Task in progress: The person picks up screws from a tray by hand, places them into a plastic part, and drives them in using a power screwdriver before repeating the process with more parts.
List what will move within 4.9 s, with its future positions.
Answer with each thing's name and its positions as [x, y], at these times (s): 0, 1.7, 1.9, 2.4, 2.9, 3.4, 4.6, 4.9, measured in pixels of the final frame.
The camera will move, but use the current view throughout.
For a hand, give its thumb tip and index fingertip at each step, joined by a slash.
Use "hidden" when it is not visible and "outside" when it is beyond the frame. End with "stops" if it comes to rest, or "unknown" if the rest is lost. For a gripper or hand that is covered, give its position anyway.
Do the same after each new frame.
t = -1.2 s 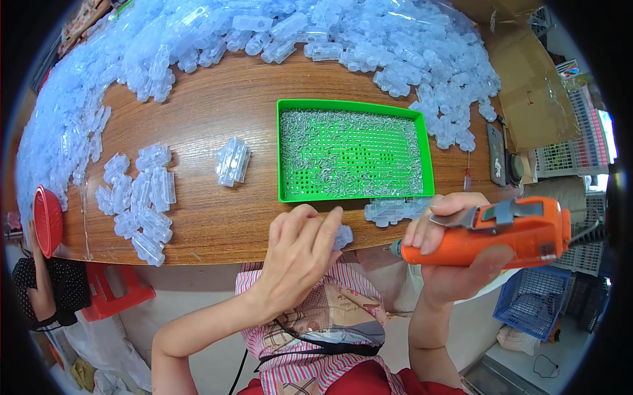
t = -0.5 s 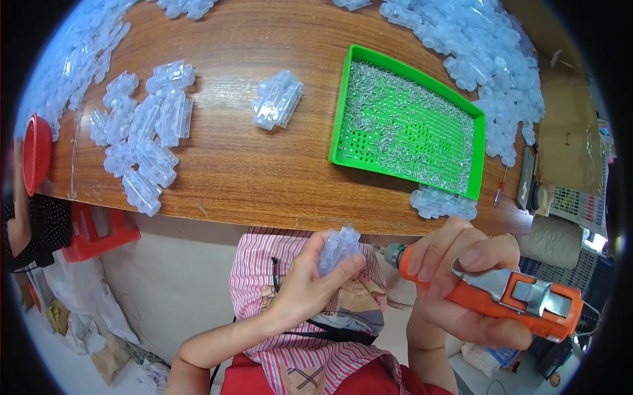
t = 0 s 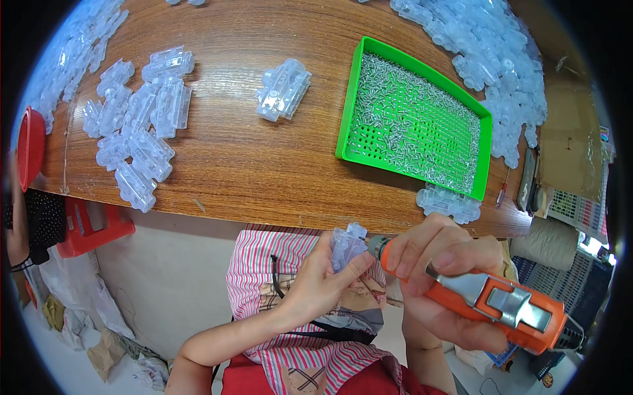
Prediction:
orange power screwdriver: [480, 294] [478, 307] [468, 312] [507, 312] [487, 311] [465, 312] [552, 282] [562, 280]
clear plastic part: [348, 247] [348, 236] [347, 234] [336, 252] [339, 245] [341, 245] [299, 130] [314, 108]
left hand: [367, 257]/[353, 247] [352, 247]/[343, 243] [353, 244]/[345, 241] [346, 255]/[331, 244] [351, 248]/[334, 247] [353, 250]/[335, 247] [310, 146]/[280, 117] [311, 120]/[302, 68]
right hand: [489, 381]/[447, 273] [458, 388]/[422, 280] [441, 390]/[406, 272] [520, 382]/[494, 279] [492, 380]/[455, 278] [465, 391]/[431, 284] [569, 316]/[538, 234] [574, 316]/[546, 230]

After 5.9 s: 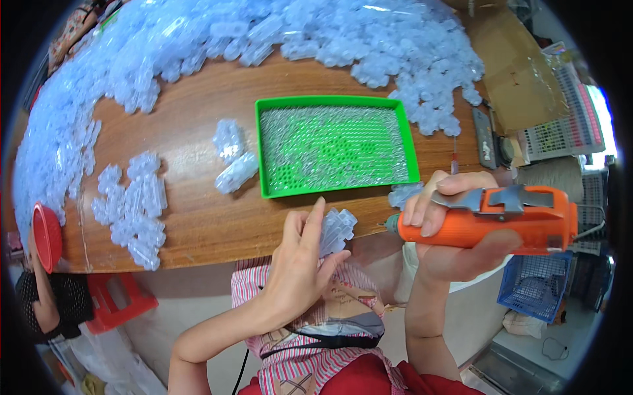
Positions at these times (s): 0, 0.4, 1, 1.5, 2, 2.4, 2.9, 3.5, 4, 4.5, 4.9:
orange power screwdriver: [490, 220] [423, 254] [361, 263] [346, 288] [384, 281] [347, 264] [350, 282] [378, 265] [360, 266] [336, 279] [341, 252]
clear plastic part: [336, 231] [311, 276] [310, 260] [313, 260] [315, 262] [311, 256] [311, 256] [299, 261] [303, 262] [306, 264] [299, 258]
left hand: [340, 258]/[321, 204] [332, 291]/[314, 268] [312, 263]/[314, 262] [316, 264]/[313, 260] [311, 269]/[312, 254] [313, 264]/[304, 259] [313, 265]/[304, 260] [304, 264]/[293, 260] [307, 263]/[298, 261] [312, 266]/[299, 263] [297, 263]/[296, 261]
right hand: [527, 247]/[446, 178] [470, 305]/[379, 219] [409, 340]/[324, 247] [356, 365]/[305, 264] [436, 349]/[352, 258] [349, 325]/[321, 246] [361, 358]/[308, 258] [430, 335]/[340, 240] [409, 348]/[320, 246] [356, 357]/[306, 260] [344, 282]/[304, 230]

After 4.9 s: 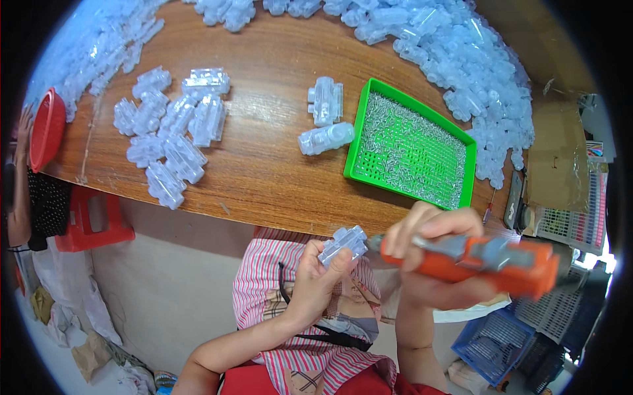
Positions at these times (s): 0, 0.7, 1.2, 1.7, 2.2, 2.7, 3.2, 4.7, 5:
orange power screwdriver: [473, 261] [529, 228] [550, 226] [554, 235] [557, 271] [530, 265] [479, 274] [495, 285] [467, 277]
clear plastic part: [342, 246] [322, 158] [325, 146] stops
clear plastic part: [453, 225] [453, 225] [453, 225] [453, 225] [409, 245] [351, 267] [354, 257] [357, 254] [355, 250]
left hand: [342, 251]/[337, 247] [326, 159]/[293, 104] unknown
right hand: [475, 286]/[429, 229] [548, 234]/[506, 196] [569, 227]/[535, 190] [558, 226]/[547, 213] [569, 269]/[547, 238] [553, 286]/[514, 232] [502, 336]/[454, 248] [521, 340]/[467, 258] [486, 338]/[428, 248]

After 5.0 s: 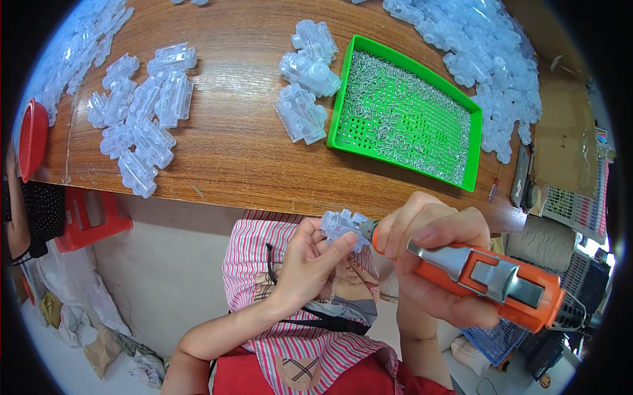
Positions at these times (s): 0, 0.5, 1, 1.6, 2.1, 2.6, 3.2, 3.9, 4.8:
orange power screwdriver: [473, 275] [457, 281] [517, 285] [473, 272] [453, 288] [561, 172] [560, 77] stops
clear plastic part: [345, 228] [346, 229] [347, 228] [335, 229] [338, 228] [337, 226] [358, 177] [365, 168] [384, 199]
left hand: [347, 236]/[339, 224] [351, 238]/[339, 226] [347, 236]/[337, 223] [342, 236]/[325, 226] [343, 237]/[326, 228] [342, 238]/[329, 219] [350, 195]/[346, 146] [354, 195]/[350, 139] [368, 236]/[371, 144]
right hand: [488, 354]/[425, 235] [458, 368]/[409, 243] [541, 362]/[498, 235] [463, 341]/[430, 231] [431, 377]/[396, 237] [574, 162]/[526, 111] [492, 140]/[522, 123] [393, 195]/[377, 174] [398, 233]/[419, 181]

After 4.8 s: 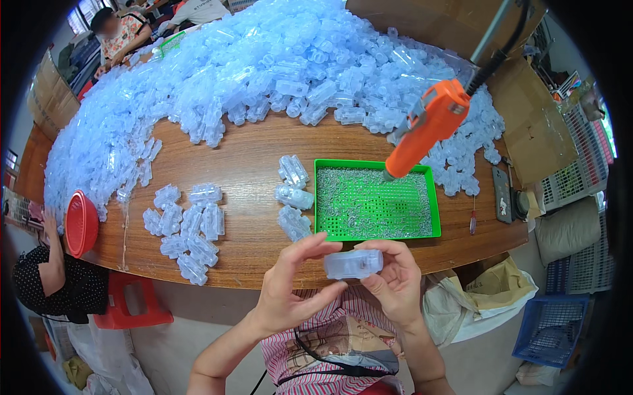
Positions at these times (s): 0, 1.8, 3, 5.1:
clear plastic part: [295, 197] [288, 216] [469, 302] hidden
clear plastic part: [294, 223] [285, 237] [468, 312] hidden
clear plastic part: [353, 264] [497, 289] hidden hidden
clear plastic part: [293, 171] [288, 192] [477, 291] hidden
left hand: [341, 287]/[320, 235] [276, 259]/[292, 207] [473, 280]/[471, 280] [200, 224]/[188, 212]
right hand: [360, 281]/[368, 246] [497, 284]/[505, 277] [424, 321]/[425, 313] unknown

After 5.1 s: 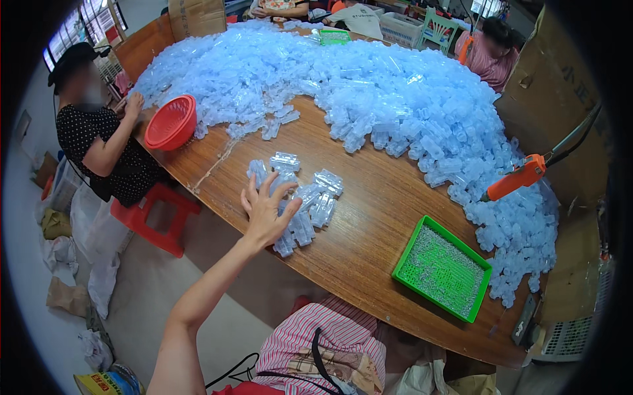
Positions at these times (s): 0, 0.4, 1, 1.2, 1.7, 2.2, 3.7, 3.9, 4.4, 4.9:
clear plastic part: [323, 208] [323, 208] [374, 217] [401, 268] [389, 289] [384, 298] [423, 320] [417, 311] [421, 310] hidden
clear plastic part: [328, 182] [328, 182] [328, 182] [328, 182] [328, 182] [328, 182] [394, 297] [393, 296] [395, 296] hidden
clear plastic part: [306, 197] [306, 197] [306, 197] [306, 197] [306, 197] [306, 197] [306, 197] [306, 197] [316, 190] [405, 293]
left hand: [301, 205]/[294, 188] [338, 212]/[328, 191] [356, 235]/[365, 201] [375, 295]/[387, 258] [365, 315]/[369, 285] [356, 315]/[373, 283] [374, 309]/[391, 273] [377, 305]/[390, 272] [325, 208]/[318, 171] [399, 312]/[436, 263]

